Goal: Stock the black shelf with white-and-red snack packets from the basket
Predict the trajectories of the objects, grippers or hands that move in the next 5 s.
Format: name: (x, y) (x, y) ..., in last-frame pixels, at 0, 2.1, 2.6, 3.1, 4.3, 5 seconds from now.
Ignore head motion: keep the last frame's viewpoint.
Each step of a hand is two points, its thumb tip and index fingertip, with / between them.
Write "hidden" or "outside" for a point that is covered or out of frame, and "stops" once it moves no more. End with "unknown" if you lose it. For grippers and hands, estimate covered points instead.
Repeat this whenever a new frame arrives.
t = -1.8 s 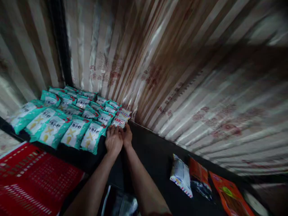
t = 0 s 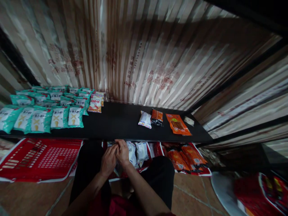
left hand: (113, 153)/(118, 146) (110, 158)/(109, 150) (110, 154)/(106, 150) (111, 155)/(107, 150) (113, 156)/(116, 153) (117, 161)/(119, 153)
right hand: (118, 147)/(114, 142) (116, 155)/(116, 152) (115, 158)/(116, 155) (119, 155)/(117, 156) (120, 154)/(119, 157) (121, 153)/(120, 156)

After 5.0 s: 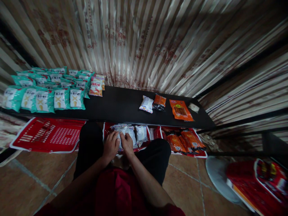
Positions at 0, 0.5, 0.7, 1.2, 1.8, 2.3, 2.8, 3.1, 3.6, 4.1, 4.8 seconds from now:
white-and-red snack packet with striped edges: (119, 137) (119, 136) (119, 136) (117, 136) (113, 139) (111, 141) (110, 141) (111, 141) (114, 138) (115, 134) (112, 132)
left hand: (118, 139)/(120, 133) (119, 142)/(118, 132) (119, 142)/(117, 132) (120, 146)/(115, 131) (115, 139)/(114, 133) (115, 137)/(116, 135) (115, 136)/(118, 137) (114, 136)/(116, 139) (112, 133)/(115, 132) (112, 129)/(114, 131) (112, 129)/(112, 128)
right hand: (121, 132)/(121, 136) (125, 133)/(121, 135) (125, 134)/(121, 134) (122, 133)/(121, 134) (119, 134)/(120, 130) (118, 136)/(114, 131) (118, 137)/(115, 134) (119, 136)/(118, 138) (122, 133)/(120, 137) (124, 130)/(121, 134) (122, 128)/(119, 131)

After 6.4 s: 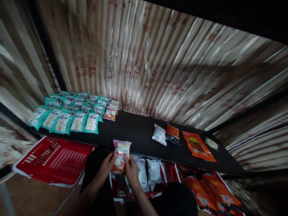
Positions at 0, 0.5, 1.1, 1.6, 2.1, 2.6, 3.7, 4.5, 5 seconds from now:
white-and-red snack packet with striped edges: (120, 156) (117, 152) (115, 145) (115, 137) (114, 132) (112, 128) (109, 120) (109, 117) (109, 117)
left hand: (118, 154)/(119, 153) (114, 151)/(115, 150) (111, 144)/(111, 143) (109, 141)/(109, 136) (107, 136)/(107, 132) (106, 133)/(106, 129) (107, 132)/(107, 124) stops
right hand: (125, 155)/(122, 158) (122, 153)/(118, 154) (115, 150)/(115, 149) (115, 141)/(115, 141) (112, 138)/(113, 137) (112, 133)/(113, 132) (109, 125)/(110, 124) (109, 122)/(112, 119) (110, 121)/(112, 119)

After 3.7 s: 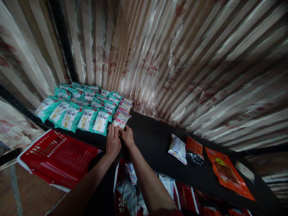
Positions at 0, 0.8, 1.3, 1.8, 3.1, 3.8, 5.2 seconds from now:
left hand: (117, 136)/(117, 127) (116, 136)/(117, 125) (117, 137)/(118, 125) (117, 136)/(118, 126) (118, 135)/(118, 125) (122, 137)/(122, 130) (143, 209)/(144, 189)
right hand: (119, 128)/(120, 126) (119, 125)/(122, 121) (120, 124)/(123, 121) (120, 124)/(124, 120) (121, 121)/(125, 114) (124, 130)/(127, 124) (156, 198)/(157, 190)

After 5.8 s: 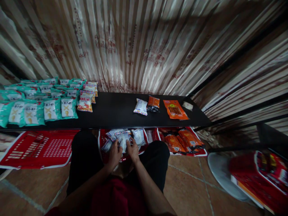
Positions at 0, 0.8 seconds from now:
white-and-red snack packet with striped edges: (122, 141) (118, 146)
right hand: (128, 140)/(130, 138) (123, 144)/(124, 140)

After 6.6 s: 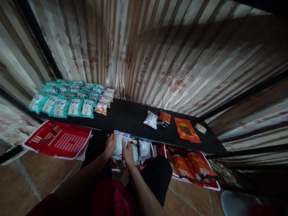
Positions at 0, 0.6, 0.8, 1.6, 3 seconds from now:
white-and-red snack packet with striped edges: (120, 145) (121, 143) (122, 143) (119, 142) (115, 139)
right hand: (125, 140)/(122, 140) (124, 138)/(122, 140) (124, 138)/(122, 140) (127, 139)/(121, 139) (118, 140)/(118, 137)

